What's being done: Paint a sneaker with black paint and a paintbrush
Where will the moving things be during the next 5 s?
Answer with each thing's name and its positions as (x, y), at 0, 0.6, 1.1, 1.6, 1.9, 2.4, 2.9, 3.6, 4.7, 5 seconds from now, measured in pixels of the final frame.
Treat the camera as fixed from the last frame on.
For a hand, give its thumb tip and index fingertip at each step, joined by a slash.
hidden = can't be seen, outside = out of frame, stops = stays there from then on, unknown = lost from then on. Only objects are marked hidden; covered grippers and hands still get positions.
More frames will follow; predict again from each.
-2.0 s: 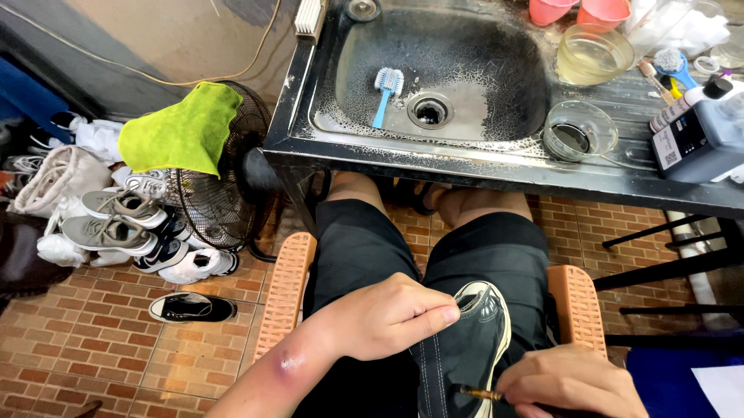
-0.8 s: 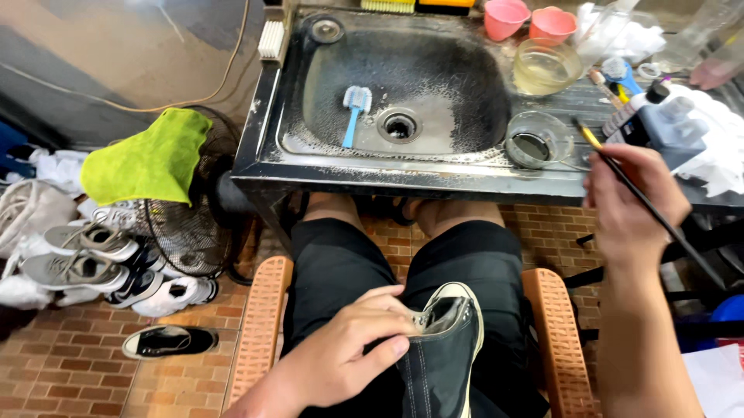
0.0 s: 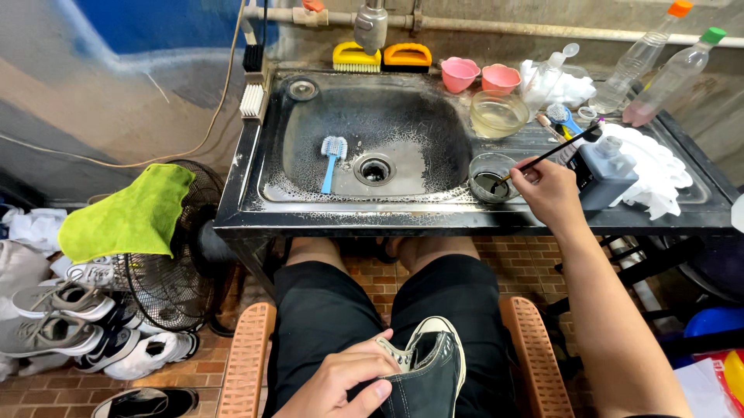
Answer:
black high-top sneaker: (428, 377) (413, 384) (416, 392) (418, 391) (414, 394) stops
long black paintbrush: (549, 154) (549, 182) (563, 383) (562, 391) (531, 408) (513, 416) (495, 415) (492, 414) (494, 414) (500, 414)
left hand: (394, 382)/(398, 388) (365, 364)/(383, 376) (362, 369)/(388, 383) (366, 370)/(392, 384) (368, 374)/(396, 387) (364, 376)/(391, 387) stops
right hand: (514, 172)/(514, 173) (533, 178)/(528, 183) (510, 382)/(497, 366) (490, 389)/(478, 377) (456, 403)/(446, 387) (440, 417)/(432, 400) (439, 407)/(431, 398) (437, 406)/(426, 391) (439, 409)/(429, 401) (439, 412)/(429, 401)

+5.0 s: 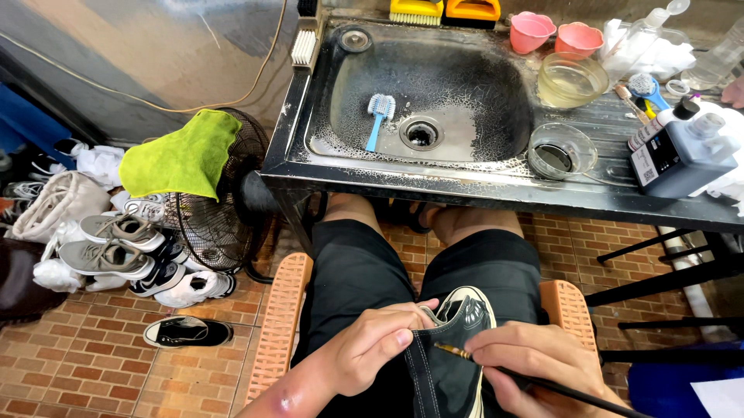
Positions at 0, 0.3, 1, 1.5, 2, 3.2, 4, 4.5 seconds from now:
black high-top sneaker: (450, 355) (450, 355) (449, 355) (456, 352) (463, 339) (455, 357) (448, 353) (449, 353)
long black paintbrush: (549, 384) (549, 382) (559, 388) (682, 190) (621, 127) (598, 376) (580, 379) (580, 386)
right hand: (481, 373)/(471, 361) (484, 373)/(472, 362) (483, 373)/(472, 362) (659, 175)/(641, 187) (588, 136)/(584, 142) (542, 355)/(533, 344) (491, 380)/(485, 373) (489, 382)/(485, 375)

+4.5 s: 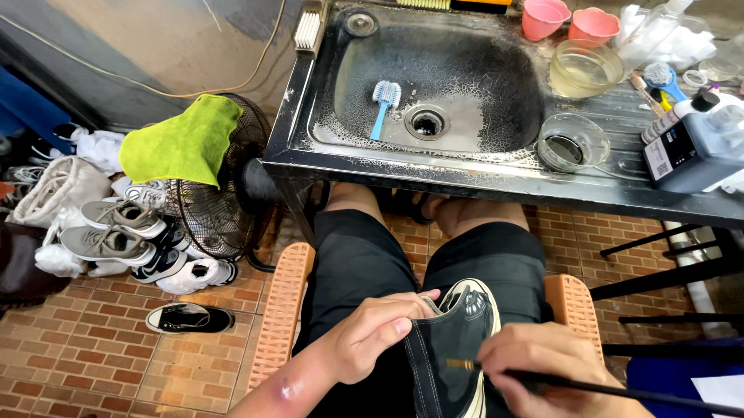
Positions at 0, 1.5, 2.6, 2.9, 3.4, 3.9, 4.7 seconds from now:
black high-top sneaker: (452, 349) (456, 350) (456, 351) (456, 351) (455, 351) (424, 349) (437, 345)
long black paintbrush: (587, 387) (596, 395) (603, 401) (603, 409) (611, 386) (628, 355) (670, 327)
left hand: (407, 318)/(427, 336) (410, 319)/(429, 335) (409, 319)/(431, 335) (410, 320)/(429, 337) (407, 333)/(423, 331) (403, 417)/(361, 403) (427, 386)/(398, 393)
right hand: (493, 380)/(489, 372) (505, 399)/(495, 392) (509, 406)/(507, 407) (520, 410)/outside (533, 373)/(528, 363) (559, 333)/(553, 331) (619, 262)/(620, 250)

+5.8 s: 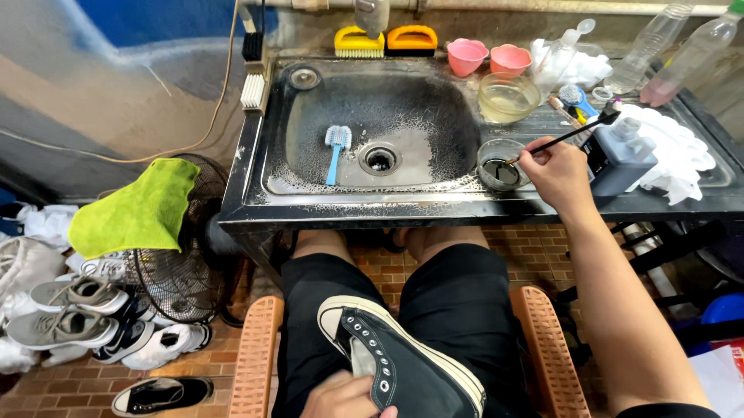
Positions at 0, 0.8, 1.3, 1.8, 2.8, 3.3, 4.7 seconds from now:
long black paintbrush: (560, 138) (611, 288) (603, 417) outside (574, 399) (576, 411) outside
left hand: (398, 406)/(376, 414) (408, 406)/outside (422, 386)/outside (420, 397)/outside stops
right hand: (527, 156)/(526, 159) (561, 265)/(550, 262) (543, 400)/(534, 393) (497, 414)/(490, 413) (497, 403)/(495, 408) (497, 413)/outside (490, 413)/outside

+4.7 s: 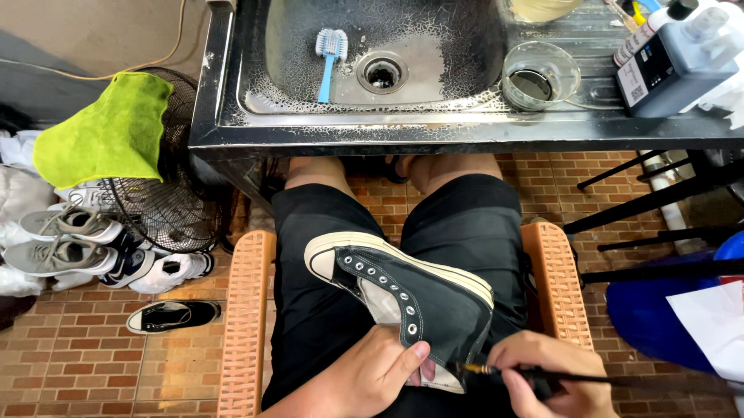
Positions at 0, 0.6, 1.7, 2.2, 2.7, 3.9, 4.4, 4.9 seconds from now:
long black paintbrush: (593, 379) (602, 361) (601, 366) (596, 355) (594, 353) (637, 33) (625, 28) (736, 82)
right hand: (502, 365)/(498, 368) (514, 341)/(506, 340) (506, 359)/(501, 361) (509, 348)/(503, 351) (510, 345)/(502, 349) (578, 62)/(576, 57) (569, 65)/(570, 58) (643, 83)/(627, 90)

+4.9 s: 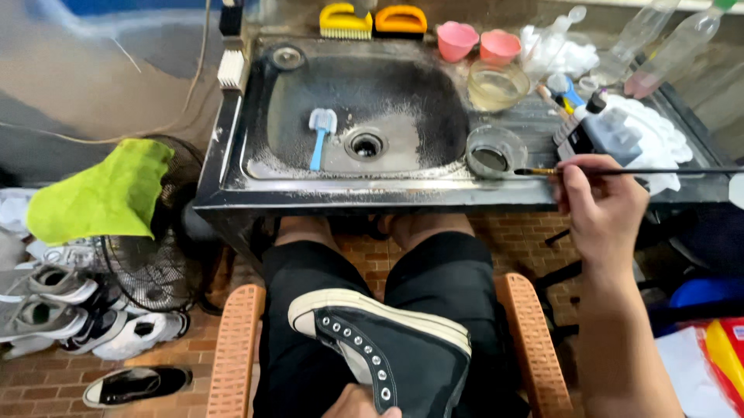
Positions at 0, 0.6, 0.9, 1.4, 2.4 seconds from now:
long black paintbrush: (630, 171) (579, 388) (575, 374) (569, 406) (568, 385)
left hand: (407, 406)/(412, 400) (399, 417)/outside stops
right hand: (568, 169)/(558, 173) (497, 382)/(487, 378) (495, 366)/(486, 362) (486, 391)/(479, 389) (489, 376)/(481, 372)

